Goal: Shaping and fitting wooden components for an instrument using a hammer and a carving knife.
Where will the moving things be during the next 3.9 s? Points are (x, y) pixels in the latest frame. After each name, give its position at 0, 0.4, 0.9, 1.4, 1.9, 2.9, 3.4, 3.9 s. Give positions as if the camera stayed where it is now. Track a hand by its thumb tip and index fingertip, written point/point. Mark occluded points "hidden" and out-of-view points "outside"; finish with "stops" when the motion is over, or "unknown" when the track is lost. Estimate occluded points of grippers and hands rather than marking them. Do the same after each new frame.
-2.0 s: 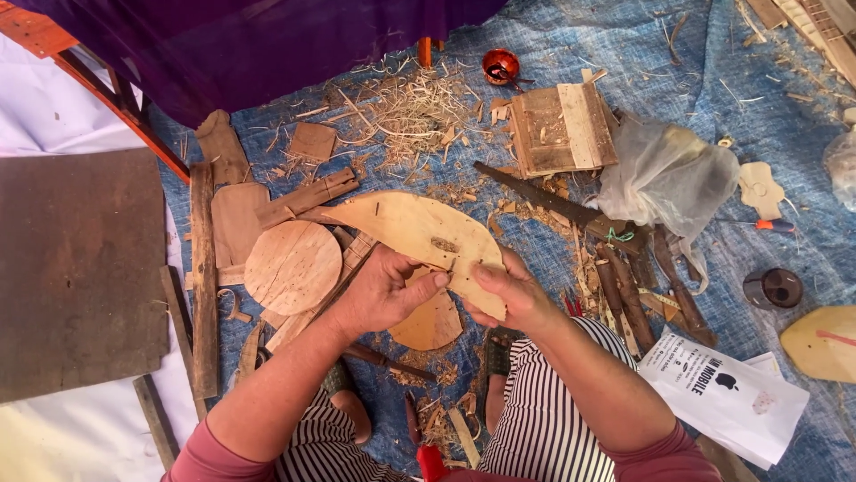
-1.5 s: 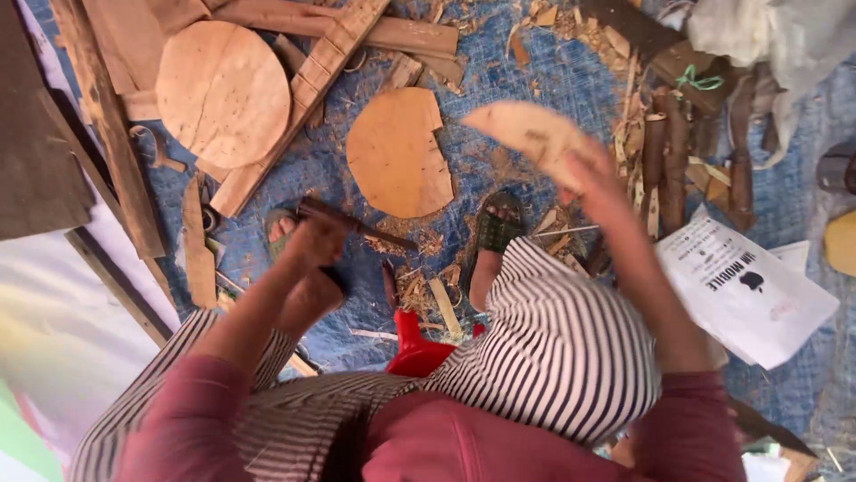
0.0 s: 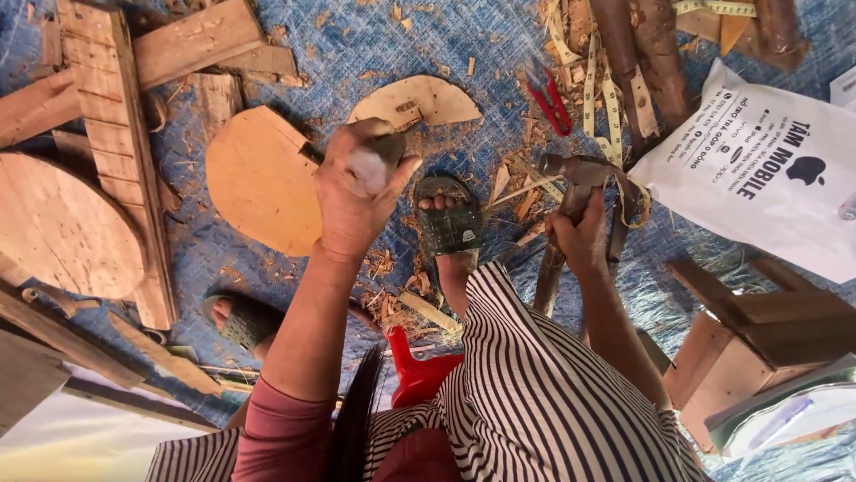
small crescent-shaped wooden piece: (417, 102) (417, 102) (417, 102) (417, 102) (417, 102) (417, 102) (416, 117) (403, 144)
wooden-handled carving knife: (376, 154) (414, 158) (400, 162) (429, 151) (422, 150) (500, 99) (538, 73) (502, 163)
claw hammer: (568, 208) (569, 201) (551, 204) (628, 245) (579, 273) (547, 170) stops
left hand: (418, 160)/(388, 146) (443, 157)/(428, 131) (426, 161)/(412, 146) (440, 155)/(433, 133) (415, 160)/(424, 131) (404, 145)/(380, 85) (364, 156)/(384, 98) (401, 197)/(388, 184)
right hand: (557, 211)/(567, 188) (549, 215)/(563, 194) (537, 232)/(539, 212) (524, 177)/(536, 181) (485, 245)/(480, 206) (369, 65)/(342, 69) outside (418, 168)/(418, 160)

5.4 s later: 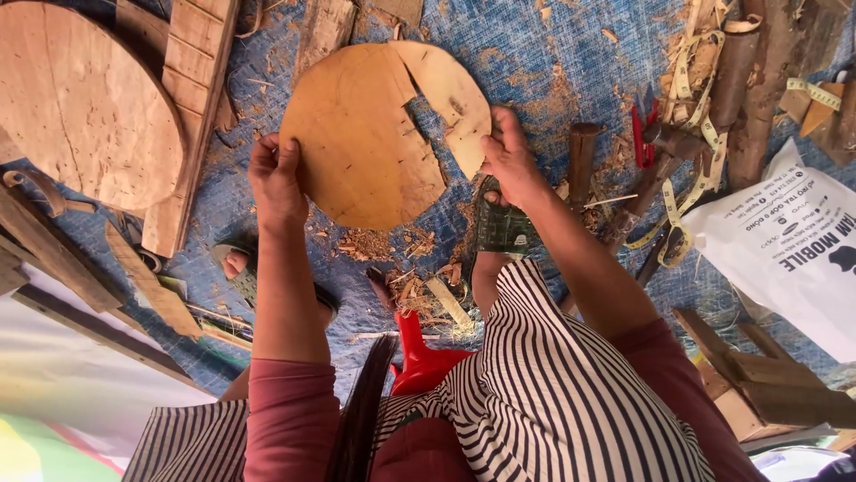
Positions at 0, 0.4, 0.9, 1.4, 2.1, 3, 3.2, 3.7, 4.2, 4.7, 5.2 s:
small crescent-shaped wooden piece: (452, 102) (452, 115) (460, 108) (454, 103) (464, 122) (461, 133) (464, 130) (457, 131) (458, 133) (460, 137) (467, 136)
large notched orange wooden disc piece: (356, 137) (362, 139) (373, 134) (370, 125) (387, 141) (386, 144) (386, 143) (378, 146) stops
left hand: (290, 136)/(285, 139) (293, 140)/(290, 140) (308, 121)/(306, 119) (361, 122)/(297, 79) (410, 157)/(342, 97) (402, 163)/(339, 94) (406, 164)/(340, 92) (427, 131)/(424, 56) (432, 128)/(435, 63) (425, 104)/(437, 70) (312, 154)/(304, 142)
right hand: (486, 134)/(486, 113) (482, 151)/(480, 134) (488, 152)/(488, 135) (484, 129)/(499, 91) (479, 146)/(486, 87) (482, 154)/(486, 107) (482, 151)/(488, 99) (462, 158)/(476, 91) (464, 158)/(474, 96) (469, 161)/(463, 104) (484, 153)/(502, 105)

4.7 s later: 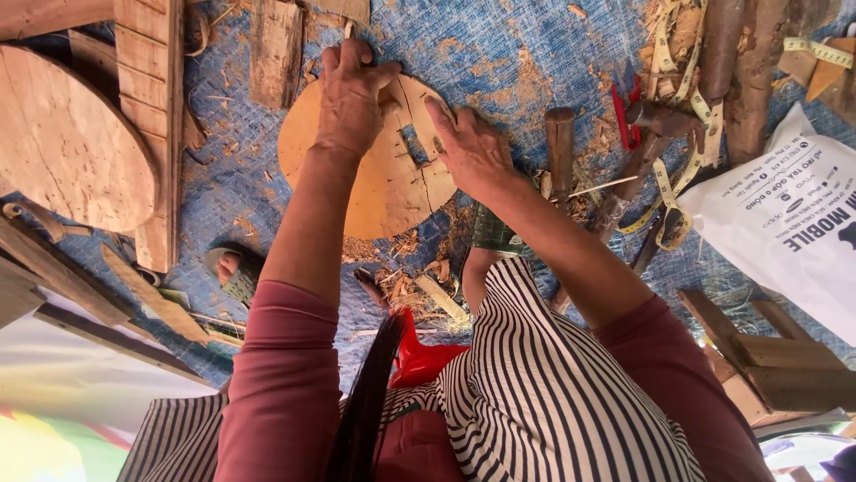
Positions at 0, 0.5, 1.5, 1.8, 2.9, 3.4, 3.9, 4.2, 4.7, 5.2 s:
small crescent-shaped wooden piece: (432, 134) (438, 133) (437, 140) (437, 142) (421, 204) (440, 227) (453, 151) (429, 175) (430, 182) (416, 182)
large notched orange wooden disc piece: (353, 158) (350, 152) (354, 158) (350, 162) (331, 218) (345, 215) (339, 242) (360, 220) stops
left hand: (392, 103)/(399, 68) (283, 165)/(275, 153) (319, 181)/(275, 150) (402, 118)/(396, 64) (377, 264)/(373, 266) (358, 307)/(353, 313) (347, 182)/(360, 153) (380, 162)/(365, 139) (374, 160)/(387, 141) (350, 160)/(372, 129)
right hand: (446, 157)/(431, 99) (458, 149)/(471, 98) (455, 158)/(459, 108) (472, 174)/(481, 132) (442, 235)/(439, 229) (454, 250)/(453, 249) (476, 140)/(462, 119) (442, 166)/(443, 139) (438, 168)/(430, 151) (427, 175)/(422, 151)

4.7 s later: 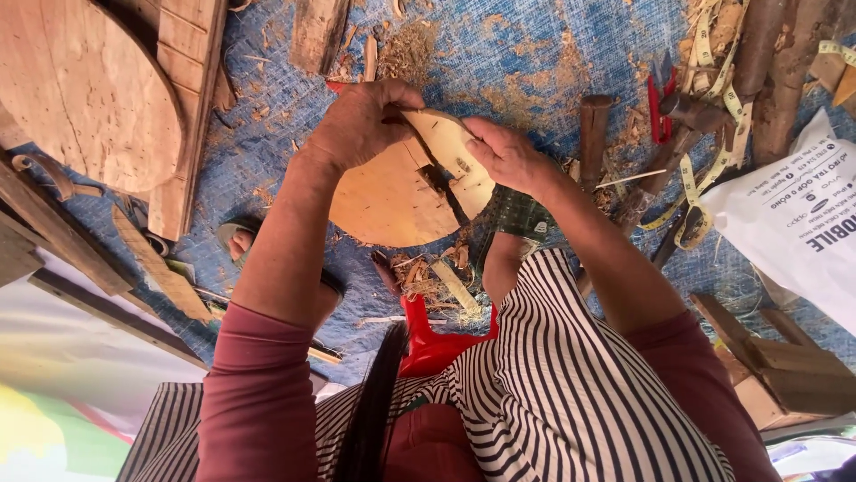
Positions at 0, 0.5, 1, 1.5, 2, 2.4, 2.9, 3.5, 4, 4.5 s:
small crescent-shaped wooden piece: (457, 158) (441, 160) (436, 167) (427, 170) (426, 168) (417, 174) (405, 156) (414, 197) (411, 204) (406, 172)
large notched orange wooden disc piece: (384, 190) (378, 192) (378, 198) (367, 201) (366, 205) (360, 205) (360, 181) (407, 80) stops
left hand: (408, 127)/(423, 107) (381, 126)/(406, 97) (390, 132)/(405, 109) (373, 136)/(387, 115) (370, 131)/(382, 110) (364, 139)/(374, 116) (333, 135)/(331, 109) (327, 170)/(321, 166) (361, 180)/(341, 180) (347, 152)/(332, 144)
right hand: (468, 143)/(459, 128) (454, 152)/(449, 129) (446, 163)/(442, 135) (444, 215)/(439, 195) (450, 207)/(463, 214) (433, 225)/(462, 232) (459, 204)/(470, 217) (478, 175)/(464, 164) (464, 205)/(459, 174) (461, 178)/(463, 153)

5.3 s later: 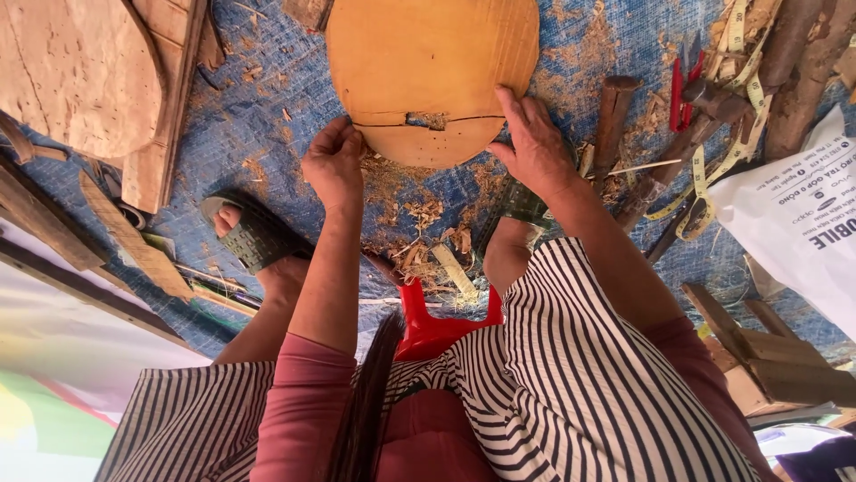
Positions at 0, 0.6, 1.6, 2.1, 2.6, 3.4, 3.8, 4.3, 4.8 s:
small crescent-shaped wooden piece: (428, 145) (430, 146) (458, 140) (455, 138) (454, 136) (419, 139) (419, 129) (436, 101) (440, 101)
large notched orange wooden disc piece: (432, 43) (435, 43) (439, 39) (437, 37) (438, 33) (437, 31) (450, 18) outside hidden
left hand: (354, 133)/(345, 119) (395, 154)/(362, 135) (449, 177)/(453, 79) (452, 172)/(455, 79) (452, 172)/(453, 82) (368, 126)/(367, 131) (372, 95)/(371, 102) (382, 39)/(379, 50) (398, 64)/(361, 37)
right hand: (488, 147)/(499, 86) (489, 148)/(498, 91) (502, 145)/(519, 79) (502, 144)/(515, 80) (497, 136)/(516, 106) (455, 146)/(466, 131) (462, 144)/(469, 126) (513, 75)/(522, 43) unknown

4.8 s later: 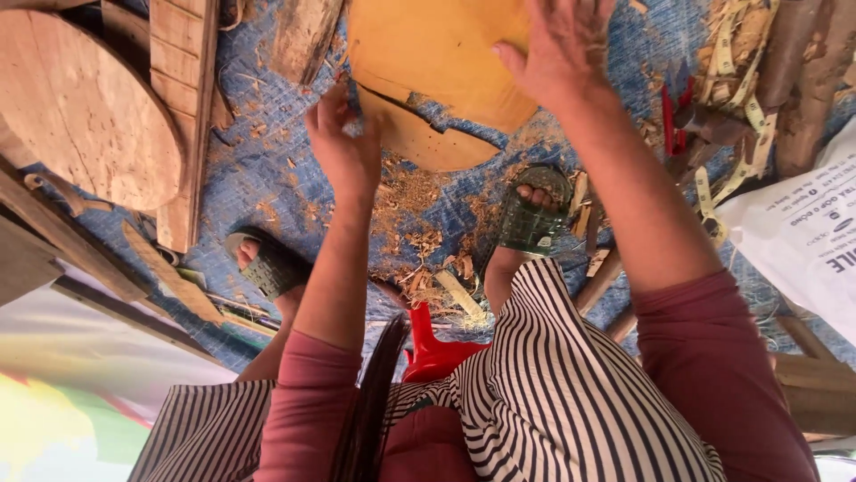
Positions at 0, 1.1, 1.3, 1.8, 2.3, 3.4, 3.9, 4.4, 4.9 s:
small crescent-shaped wooden piece: (423, 143) (321, 281) (231, 342) outside (104, 469) (292, 162) (331, 157) (344, 148) (350, 148)
large notched orange wooden disc piece: hidden (356, 224) (227, 267) (76, 374) (81, 366) (401, 134) (436, 124) stops
left hand: (379, 114)/(344, 93) (304, 274)/(312, 264) (197, 347)/(203, 369) outside/(15, 460) outside/(26, 444) (283, 151)/(279, 139) (311, 143)/(308, 127) (331, 132)/(310, 101) (342, 137)/(317, 89)

